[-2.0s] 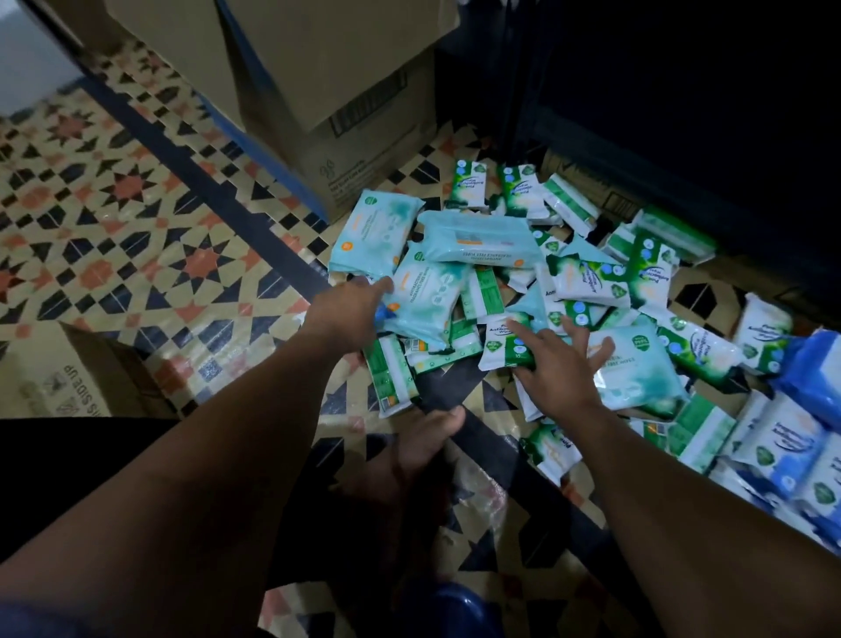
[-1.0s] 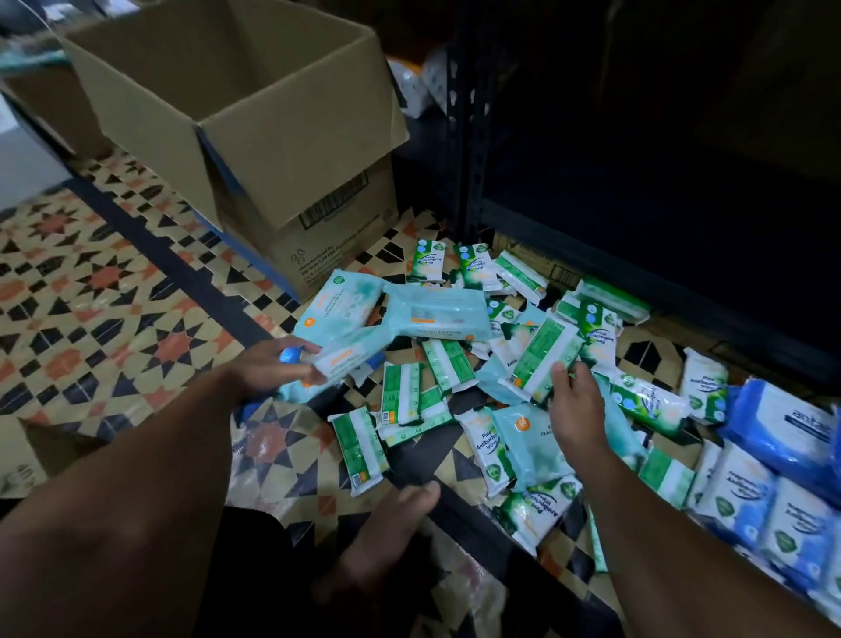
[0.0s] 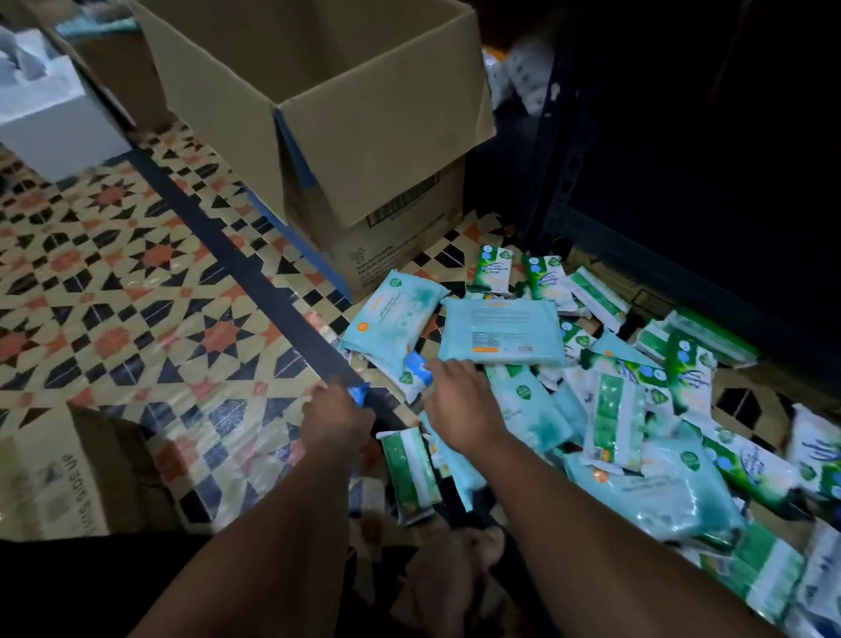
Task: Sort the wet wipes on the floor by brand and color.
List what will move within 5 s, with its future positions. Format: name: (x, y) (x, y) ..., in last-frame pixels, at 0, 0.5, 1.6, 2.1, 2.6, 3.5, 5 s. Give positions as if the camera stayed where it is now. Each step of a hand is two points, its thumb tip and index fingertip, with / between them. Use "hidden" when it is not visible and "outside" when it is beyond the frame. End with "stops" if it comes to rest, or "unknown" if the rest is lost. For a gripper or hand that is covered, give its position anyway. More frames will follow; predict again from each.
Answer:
small blue and white wipes pack: (356, 395) (362, 381) outside outside outside outside outside
small blue and white wipes pack: (414, 375) (391, 366) outside outside outside outside outside
left hand: (367, 412)/(344, 392) (385, 387)/(347, 382) outside outside outside outside outside
right hand: (428, 389)/(428, 360) (388, 376)/(421, 342) outside outside outside outside outside

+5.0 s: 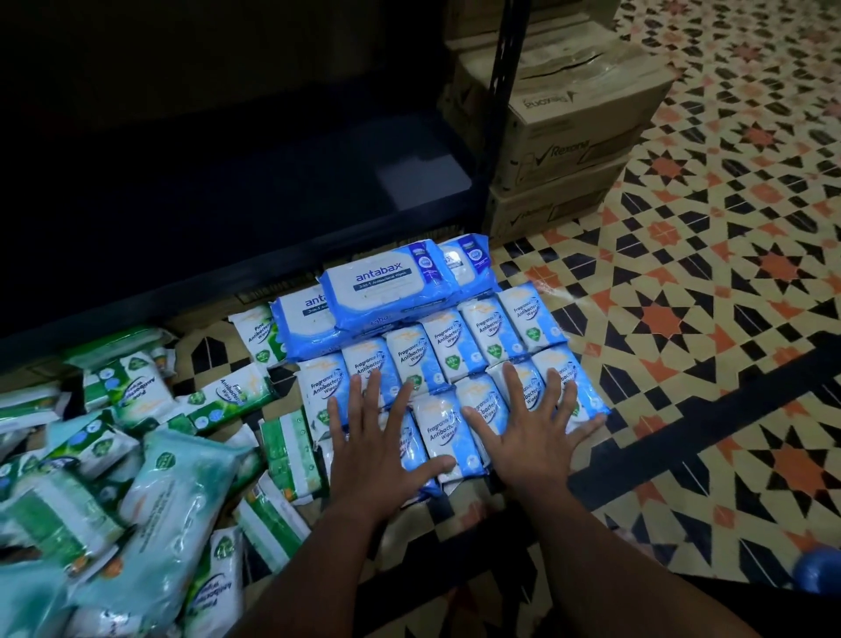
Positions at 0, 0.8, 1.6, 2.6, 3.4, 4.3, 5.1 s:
small green and white wipes pack: (63, 522) (63, 522) (63, 522) (63, 522) (63, 522) (63, 522) (126, 511)
small green and white wipes pack: (259, 334) (259, 334) (259, 334) (231, 334) (212, 411) (240, 563) (267, 579)
small green and white wipes pack: (134, 387) (134, 387) (134, 387) (134, 375) (97, 410) (211, 618) outside
small green and white wipes pack: (221, 400) (221, 400) (221, 400) hidden (114, 448) outside outside
left hand: (452, 460)/(407, 382) (445, 514)/(424, 417) (100, 473)/(49, 447) (180, 378)/(83, 376) (145, 438)/(46, 403) (245, 620)/(147, 612) (154, 520)/(97, 494)
right hand: (470, 405)/(513, 364) (444, 409)/(475, 363) (234, 432)/(229, 398) (220, 358)/(257, 329) (200, 445)/(236, 369) (256, 605)/(235, 499) (202, 494)/(180, 442)

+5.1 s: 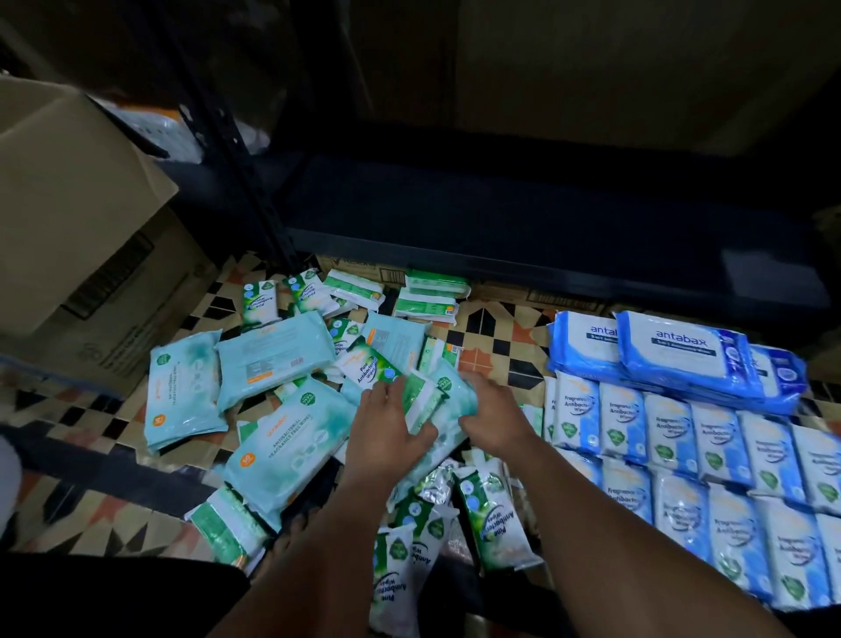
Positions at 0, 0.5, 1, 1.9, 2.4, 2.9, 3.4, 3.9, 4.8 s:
small green and white wipes pack: (415, 401) (461, 480) (453, 491) hidden hidden hidden hidden hidden hidden
small green and white wipes pack: (353, 289) (353, 289) (353, 289) (350, 290) (347, 293) (353, 300) (353, 300) (385, 331) (435, 510)
small green and white wipes pack: (310, 292) (310, 292) (310, 292) hidden hidden (305, 286) (325, 290) (348, 294) (396, 476)
small green and white wipes packs: (431, 296) (431, 296) (431, 296) (414, 308) (419, 313) (435, 314) (452, 321) (457, 326) (484, 462)
left hand: (433, 420)/(400, 377) (476, 508)/(455, 453) (400, 329)/(390, 303) (371, 295)/(322, 262) (362, 307)/(323, 268) (326, 309)/(335, 281) (346, 306)/(339, 284) (365, 347)/(368, 304) (446, 538)/(425, 455)
right hand: (462, 424)/(456, 377) (505, 443)/(496, 390) (474, 349)/(480, 308) (422, 321)/(427, 295) (455, 336)/(427, 284) (480, 334)/(438, 284) (493, 344)/(458, 291) (494, 358)/(468, 296) (478, 511)/(500, 436)

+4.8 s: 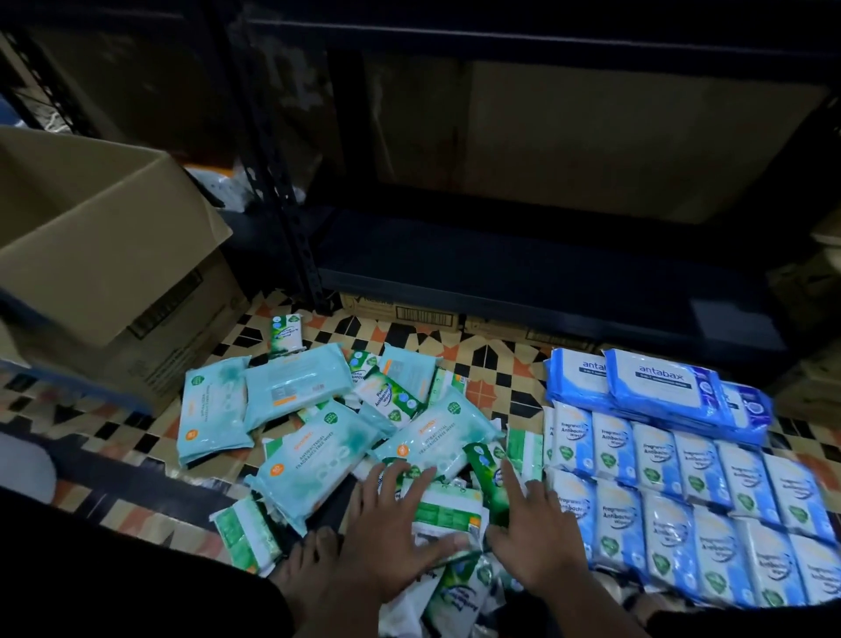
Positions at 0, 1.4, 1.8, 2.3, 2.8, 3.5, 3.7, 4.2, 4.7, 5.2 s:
small green and white wipes pack: (414, 484) (390, 491) hidden hidden hidden hidden hidden hidden hidden hidden
small green and white wipes packs: (491, 476) (514, 489) hidden hidden hidden hidden hidden hidden hidden hidden
small green and white wipes pack: (388, 399) (407, 406) (426, 483) (370, 495) (370, 495) (370, 495) (370, 495) (370, 495) (370, 495) hidden
small green and white wipes pack: (447, 387) (448, 366) (477, 483) (479, 492) hidden hidden hidden hidden hidden hidden
small green and white wipes pack: (285, 333) (285, 333) (285, 333) (285, 333) (285, 333) (294, 334) (295, 338) (301, 302) (357, 314) (360, 475)
small green and white wipes pack: (363, 367) (363, 367) (363, 367) (363, 367) (363, 367) (352, 358) (354, 358) (369, 344) (440, 397) (456, 500)
left hand: (462, 534)/(440, 465) (420, 417)/(399, 387) (442, 520)/(417, 473) (392, 419)/(384, 433) (298, 337)/(277, 321) (294, 357)/(296, 319) (295, 355)/(300, 329) (277, 338)/(292, 333) (361, 364)/(360, 356) (382, 562)/(393, 553)
right hand: (486, 520)/(506, 453) (453, 366)/(456, 353) (459, 493)/(468, 467) (446, 420)/(452, 426) (357, 378)/(363, 344) (352, 377)/(350, 338) (355, 372)/(352, 334) (375, 349)/(369, 310) (443, 402)/(438, 361) (465, 492)/(464, 452)

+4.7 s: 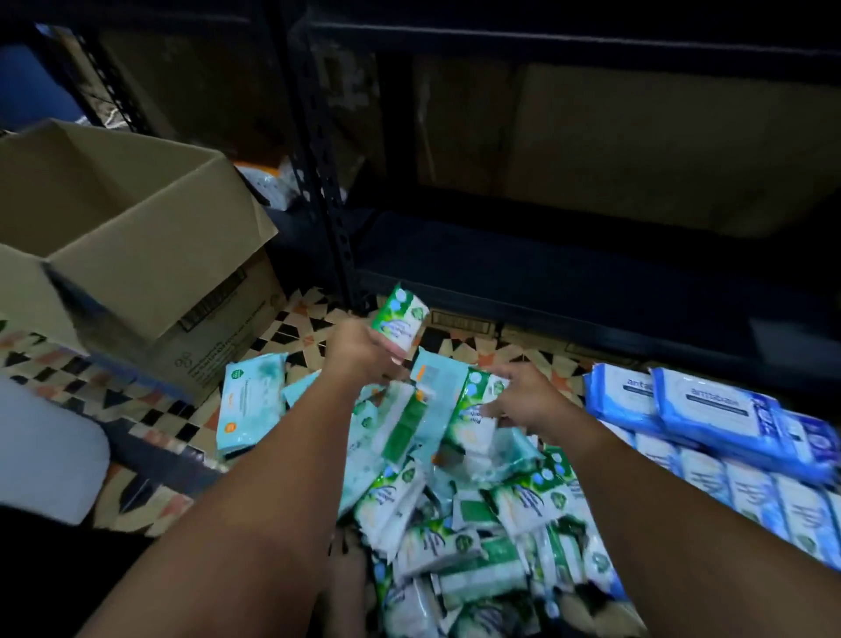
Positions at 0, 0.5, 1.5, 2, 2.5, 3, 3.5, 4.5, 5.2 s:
large teal wipes pack: (506, 454) (506, 454) (462, 446) (492, 400) (504, 369) (489, 356) (481, 353) (466, 358) (466, 358)
large teal wipes pack: (436, 395) (436, 395) (438, 398) (467, 339) (413, 336) (412, 342) stops
small green and white wipes pack: (399, 320) (394, 483) (436, 492) (436, 492) hidden hidden hidden hidden hidden
small green and white wipes pack: (478, 409) (491, 517) (496, 498) (496, 498) hidden hidden hidden hidden hidden
left hand: (401, 371)/(401, 363) (414, 574)/(427, 566) (443, 400)/(409, 378) (449, 357)/(462, 329) (393, 358)/(426, 341) (394, 374)/(431, 335) (388, 368)/(426, 336) (269, 376)/(260, 346) (281, 411)/(209, 368)
right hand: (482, 414)/(477, 371) (502, 510)/(501, 467) (484, 462)/(454, 418) (522, 438)/(506, 375) (516, 408)/(526, 357) (492, 390)/(502, 343) (477, 383)/(497, 338) (368, 387)/(339, 346) (308, 420)/(279, 345)

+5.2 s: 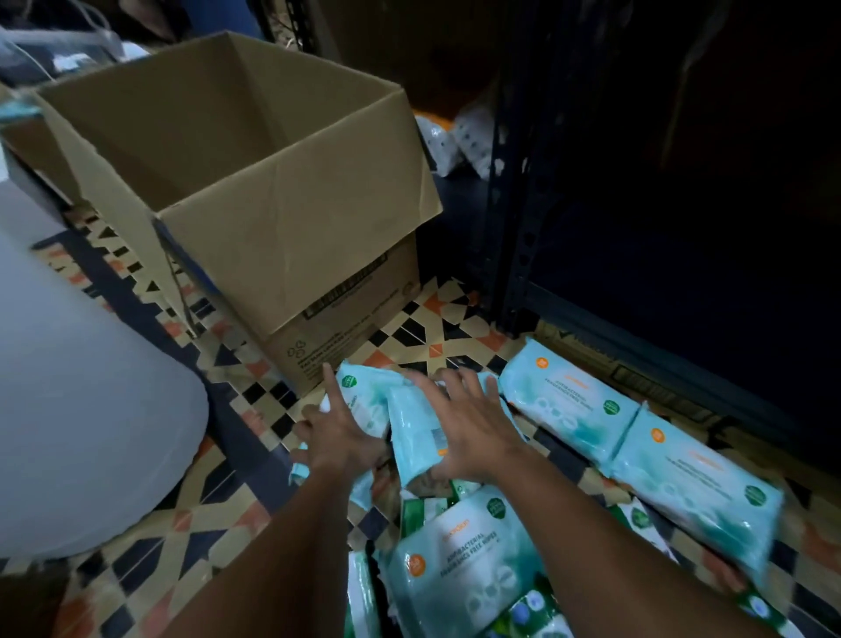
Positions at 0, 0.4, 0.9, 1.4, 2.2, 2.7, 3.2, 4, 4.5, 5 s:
large teal wipes pack: (463, 563) (463, 563) (463, 563) (463, 563) (463, 563) (463, 563) (463, 563) (455, 495) (441, 488) (476, 456)
large teal wipes pack: (350, 424) (423, 372) (551, 379) (563, 392) (572, 393) (577, 393) (574, 401) stops
large teal wipes pack: (440, 428) (542, 399) (752, 480) (737, 486) (702, 469) (710, 469) (723, 489) stops
left hand: (390, 443)/(323, 366) (433, 420)/(391, 317) (557, 419)/(580, 327) (548, 408)/(600, 356) (552, 422)/(628, 366) (546, 424)/(628, 370) (450, 498)/(467, 436) outside/(479, 489) (475, 611)/(459, 485) (528, 584)/(526, 442)
right hand: (423, 476)/(409, 366) (520, 455)/(543, 358) (740, 514)/(816, 472) (769, 563)/(797, 504) (692, 510)/(723, 439) (681, 502)/(715, 435) (636, 567)/(632, 500) outside outside outside

